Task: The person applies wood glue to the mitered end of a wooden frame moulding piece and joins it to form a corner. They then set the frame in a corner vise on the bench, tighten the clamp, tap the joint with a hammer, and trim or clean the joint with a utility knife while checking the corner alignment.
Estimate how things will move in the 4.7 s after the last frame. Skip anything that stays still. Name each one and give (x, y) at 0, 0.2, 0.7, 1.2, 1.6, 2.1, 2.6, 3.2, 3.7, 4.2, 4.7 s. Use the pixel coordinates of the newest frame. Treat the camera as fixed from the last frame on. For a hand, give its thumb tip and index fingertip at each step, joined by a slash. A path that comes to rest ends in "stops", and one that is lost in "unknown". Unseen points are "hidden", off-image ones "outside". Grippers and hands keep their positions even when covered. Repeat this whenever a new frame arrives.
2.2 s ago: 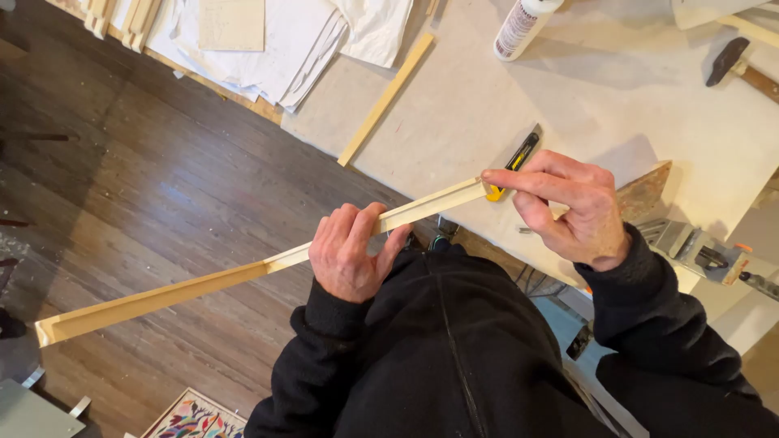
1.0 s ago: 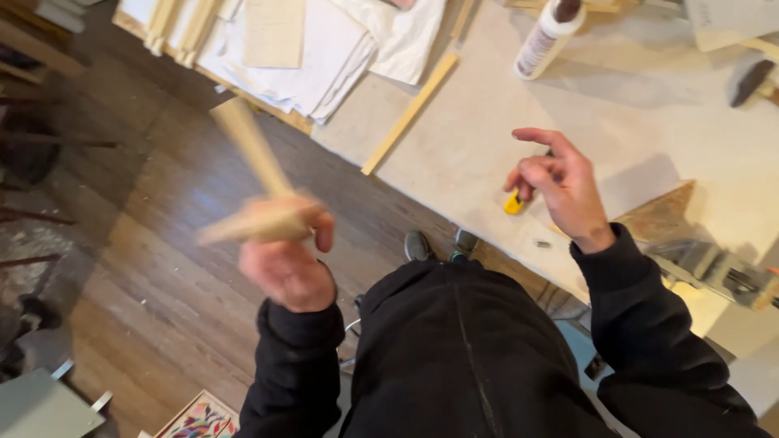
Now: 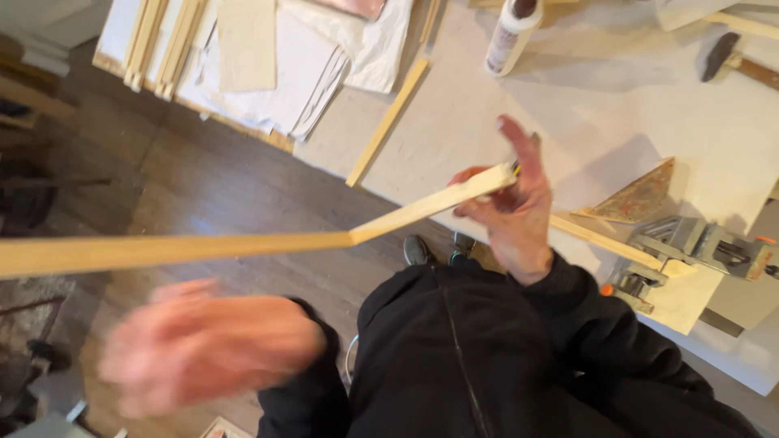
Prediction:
L-shaped wooden frame half: (352, 237) (345, 242) (330, 260) (324, 256) (325, 259) (323, 258) (319, 258) stops
left hand: (144, 333)/(109, 330) (437, 231)/(443, 185) (415, 233)/(448, 196) (417, 232)/(448, 195) (420, 237)/(447, 196) (418, 236)/(445, 196) (414, 238)/(441, 196) stops
right hand: (459, 200)/(505, 118) (452, 206)/(499, 128) (525, 199)/(509, 183) (531, 204)/(514, 201) (522, 200)/(502, 188) (516, 191)/(495, 174) (520, 203)/(494, 193) (509, 207)/(487, 194) (512, 213)/(492, 202) (514, 211)/(490, 195) (508, 191)/(482, 167)

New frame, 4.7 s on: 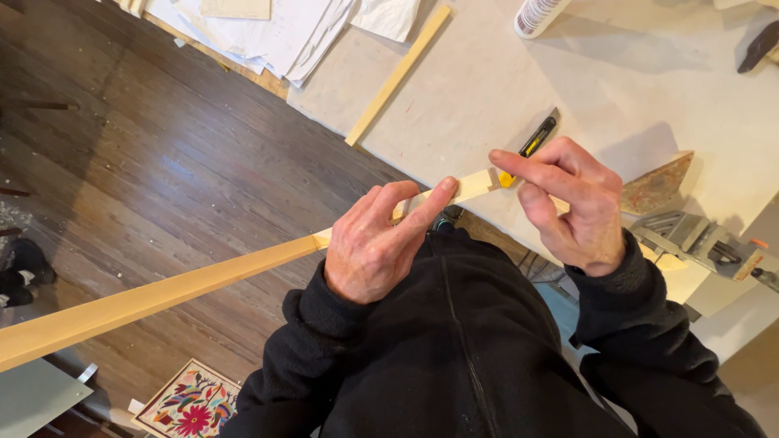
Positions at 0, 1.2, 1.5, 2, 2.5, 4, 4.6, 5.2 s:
L-shaped wooden frame half: (316, 241) (324, 234) (318, 238) (360, 154) (561, 146) outside (771, 200) (771, 200)
L-shaped wooden frame half: (398, 75) (398, 75) (398, 75) (398, 75) (398, 75) (400, 75) (246, 191) (254, 235)
white glue bottle with brown nozzle: (538, 15) (538, 15) (538, 15) (538, 15) (538, 15) (538, 15) (582, 28) (638, 79)
left hand: (419, 222)/(452, 181) (420, 219)/(452, 178) (417, 217)/(447, 177) (453, 221)/(483, 191) (535, 266)/(577, 263) (387, 106)/(392, 81) (354, 164)/(352, 143) (404, 202)/(391, 172)
right hand: (528, 182)/(503, 154) (527, 222)/(498, 184) (536, 223)/(510, 175) (497, 157)/(488, 109) (534, 187)/(546, 135) (763, 179)/outside (609, 50)/(566, 19) (658, 69)/(638, 26)

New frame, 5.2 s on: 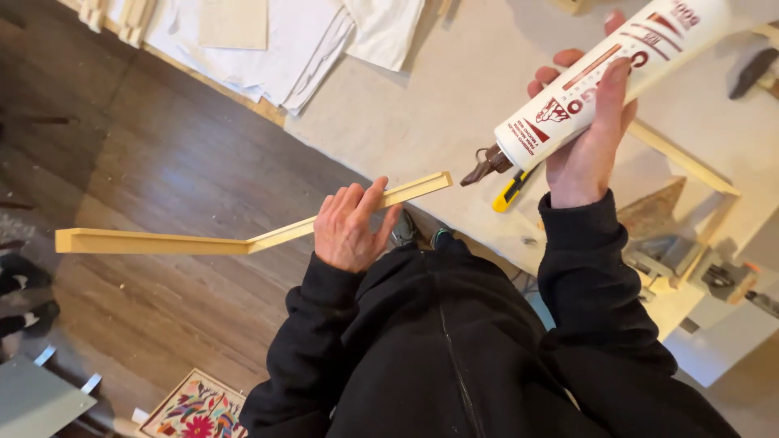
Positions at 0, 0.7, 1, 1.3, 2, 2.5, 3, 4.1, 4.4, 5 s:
L-shaped wooden frame half: (250, 246) (266, 249) (267, 252) (269, 254) (267, 253) (267, 253) (266, 253) (261, 257) (340, 223) (359, 216)
white glue bottle with brown nozzle: (609, 79) (619, 93) (616, 92) (615, 94) (629, 87) (633, 98) (614, 99) (605, 84) (493, 93) (429, 102)
left hand: (396, 205)/(382, 177) (419, 216)/(405, 181) (419, 217)/(407, 183) (420, 218)/(406, 184) (415, 217)/(403, 183) (414, 215)/(402, 180) (416, 215)/(402, 180) (417, 215)/(403, 183) (479, 199)/(465, 181) (485, 211)/(481, 197)
right hand: (626, 69)/(605, 31) (649, 67)/(632, 33) (638, 72)/(629, 42) (634, 70)/(620, 51) (712, 79)/(657, 48) (713, 91)/(660, 49) (675, 90)/(631, 59) (663, 74)/(656, 30) (571, 92)/(517, 41) (508, 84)/(477, 25)

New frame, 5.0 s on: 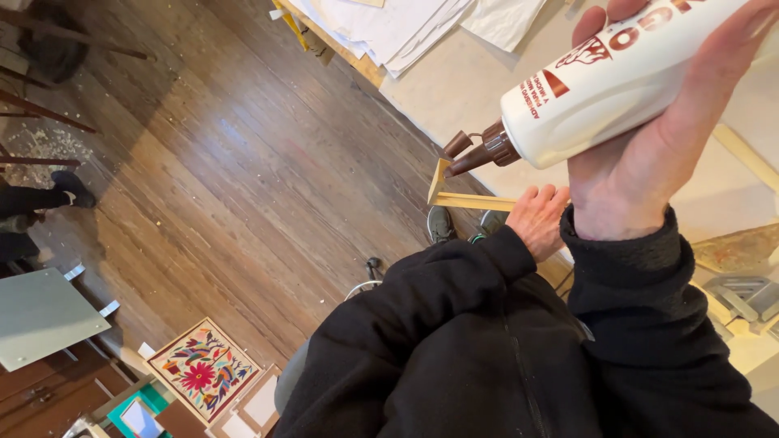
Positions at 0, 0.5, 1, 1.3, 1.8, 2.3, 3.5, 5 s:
L-shaped wooden frame half: (435, 198) (438, 198) (439, 197) (439, 200) (363, 205) (352, 209) (406, 153) (404, 153)
white glue bottle with brown nozzle: (615, 75) (618, 77) (633, 69) (634, 60) outside outside outside outside
left hand: (569, 227)/(569, 211) (571, 228)/(570, 214) (569, 229)/(566, 221) (567, 230)/(567, 219) (500, 191)/(492, 171) (485, 178)/(473, 140) (551, 160)/(558, 109) (553, 162)/(559, 110)
right hand: (748, 62)/outside (737, 68)/outside (742, 72)/outside (733, 76)/outside outside (633, 1)/outside (698, 173)/(674, 161) (693, 150)/(664, 129)

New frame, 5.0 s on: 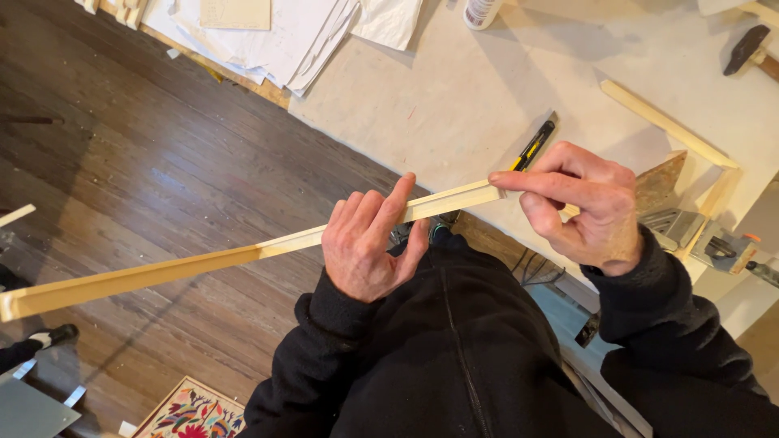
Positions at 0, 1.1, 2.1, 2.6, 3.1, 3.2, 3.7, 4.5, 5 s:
L-shaped wooden frame half: (259, 251) (258, 251) (260, 247) (247, 253) (350, 252) (365, 264) (356, 249) (345, 255) (346, 255)
left hand: (421, 218)/(409, 171) (414, 217)/(404, 171) (412, 215)/(402, 167) (395, 205)/(382, 158) (83, 226)/(168, 221) (106, 224)/(176, 235) (104, 282)/(99, 231) (437, 245)/(476, 205) (436, 248)/(478, 207)
right hand: (539, 188)/(507, 175) (550, 203)/(518, 198) (553, 192)/(517, 169) (573, 179)/(548, 152) (516, 191)/(533, 123) (506, 201)/(521, 125) (480, 207)/(520, 127) (565, 221)/(548, 198) (565, 230)/(541, 225)

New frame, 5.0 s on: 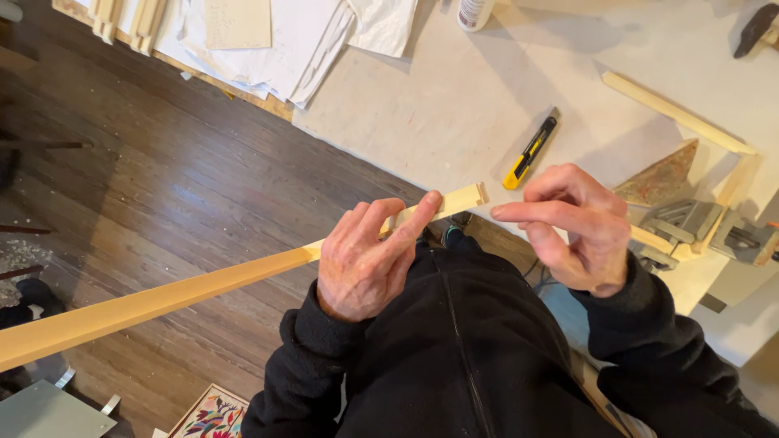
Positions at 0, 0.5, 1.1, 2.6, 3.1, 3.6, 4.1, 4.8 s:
L-shaped wooden frame half: (308, 253) (308, 253) (309, 254) (306, 252) (304, 254) (298, 245) (423, 303) (526, 211)
left hand: (404, 238)/(435, 193) (405, 239)/(436, 195) (406, 240)/(435, 195) (403, 237)/(432, 193) (399, 235)/(426, 193) (407, 232)/(418, 194) (378, 190)/(432, 135) (511, 191)/(509, 156)
right hand: (530, 209)/(504, 206) (517, 200)/(493, 180) (526, 211)/(498, 195) (529, 230)/(496, 196) (532, 226)/(504, 195) (573, 225)/(544, 187) (507, 274)/(552, 251) (615, 248)/(637, 217)

